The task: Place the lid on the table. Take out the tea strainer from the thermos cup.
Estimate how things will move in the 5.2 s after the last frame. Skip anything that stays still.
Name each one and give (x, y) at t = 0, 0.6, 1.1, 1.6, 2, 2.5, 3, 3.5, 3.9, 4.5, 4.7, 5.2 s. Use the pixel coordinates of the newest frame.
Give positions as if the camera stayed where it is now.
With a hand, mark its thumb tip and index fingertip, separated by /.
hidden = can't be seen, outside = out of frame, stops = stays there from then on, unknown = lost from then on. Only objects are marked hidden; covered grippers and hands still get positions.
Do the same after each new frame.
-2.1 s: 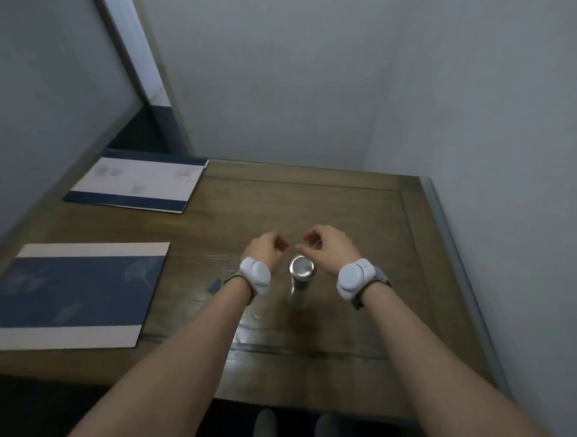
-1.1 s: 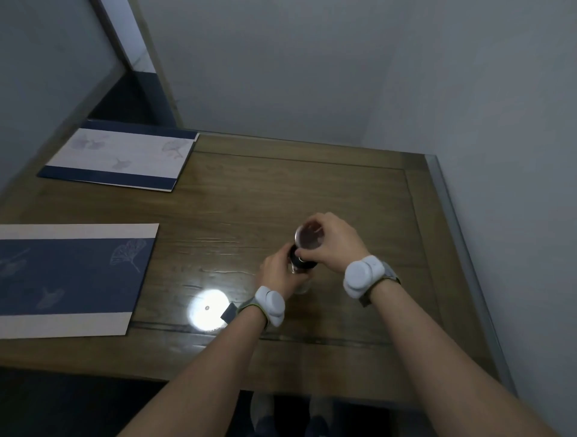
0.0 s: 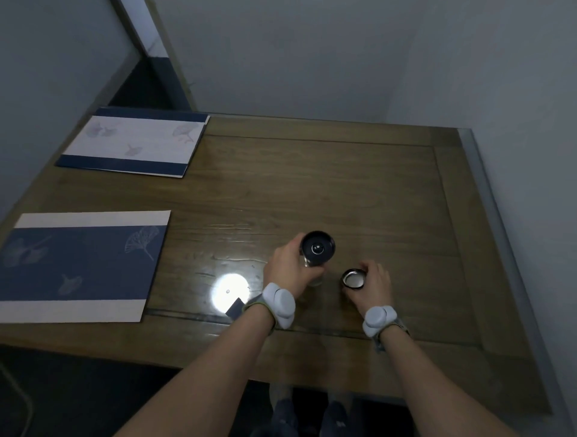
steel and glass thermos cup: (316, 253) (317, 249) (315, 233) (317, 230) (317, 230) (323, 226) (325, 223) (327, 222) (333, 220) (332, 223) (329, 222) (337, 217)
left hand: (327, 265)/(316, 239) (332, 258)/(317, 237) (334, 242)/(319, 222) (334, 242)/(313, 225) (334, 242)/(312, 228) (341, 239)/(321, 219) (340, 238)/(319, 222) (340, 240)/(321, 221) (344, 239)/(324, 220) (343, 241)/(324, 223) (343, 238)/(322, 225) (347, 231)/(332, 210)
right hand: (343, 288)/(360, 267) (341, 238)/(344, 233) (323, 224)/(320, 218) (324, 214)/(325, 216) (326, 216)/(326, 218) (334, 216)/(337, 213) (330, 208)/(338, 209) (333, 208)/(342, 211) (340, 208)/(346, 211) (345, 209)/(353, 220) (336, 215)/(339, 213) (343, 208)/(347, 206)

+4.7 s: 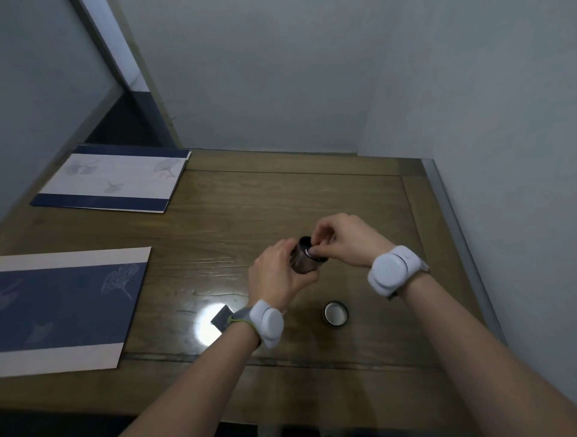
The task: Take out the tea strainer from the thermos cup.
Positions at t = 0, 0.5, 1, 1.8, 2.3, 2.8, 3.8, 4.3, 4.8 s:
left hand: (319, 271)/(299, 259) (323, 265)/(308, 245) (319, 269)/(302, 251) (325, 270)/(312, 249) (323, 270)/(308, 253) stops
right hand: (311, 250)/(314, 248) (317, 243)/(320, 242) (315, 240)/(328, 250) (321, 246)/(317, 241) (319, 248)/(325, 262) (316, 245)/(322, 257) (323, 248)/(325, 258) (323, 253)/(321, 246) (318, 249)/(331, 255)

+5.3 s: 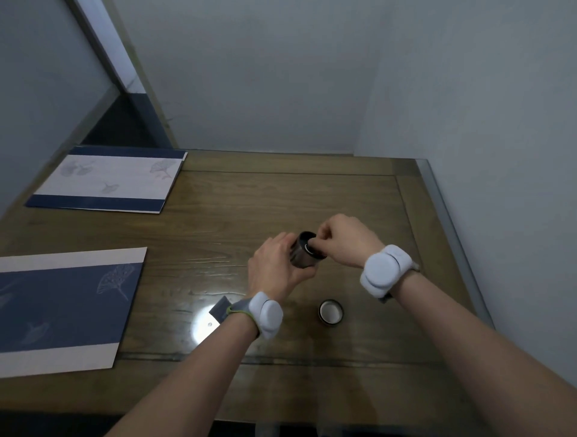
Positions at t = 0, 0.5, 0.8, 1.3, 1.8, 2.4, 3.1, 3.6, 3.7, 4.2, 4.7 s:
steel and glass thermos cup: (304, 253) (310, 253) (310, 255) (308, 254) (313, 252) (310, 256) (313, 261) (313, 262) (310, 259) (319, 258) (322, 263)
left hand: (316, 266)/(301, 248) (321, 266)/(308, 246) (322, 267)/(306, 250) (319, 267)/(304, 251) (326, 267)/(311, 246) (322, 271)/(310, 250) (326, 273)/(311, 254) (323, 275)/(311, 254) (322, 272)/(310, 250) (331, 274)/(317, 252) (332, 282)/(324, 261)
right hand: (313, 242)/(323, 249) (317, 242)/(319, 239) (317, 243)/(329, 247) (317, 241)/(324, 246) (321, 242)/(323, 239) (324, 245)/(330, 250) (327, 247)/(334, 252) (328, 249)/(336, 256) (323, 245)/(331, 253) (331, 251)/(326, 244) (331, 257)/(333, 253)

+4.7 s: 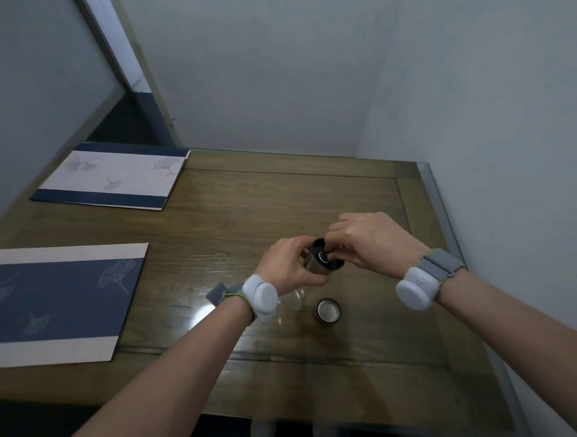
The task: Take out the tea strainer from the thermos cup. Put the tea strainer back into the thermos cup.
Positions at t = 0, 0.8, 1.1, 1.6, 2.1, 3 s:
steel and glass thermos cup: (319, 260) (316, 263) (315, 256) (317, 254) (310, 264) (305, 279)
left hand: (329, 279)/(321, 258) (328, 279)/(318, 258) (330, 269)/(320, 248) (327, 269)/(318, 248) (315, 279)/(309, 255) (311, 291)/(306, 268)
right hand: (328, 253)/(330, 250) (322, 253)/(326, 249) (321, 246)/(323, 240) (309, 267)/(316, 238) (301, 277)/(307, 248) (296, 293)/(302, 260)

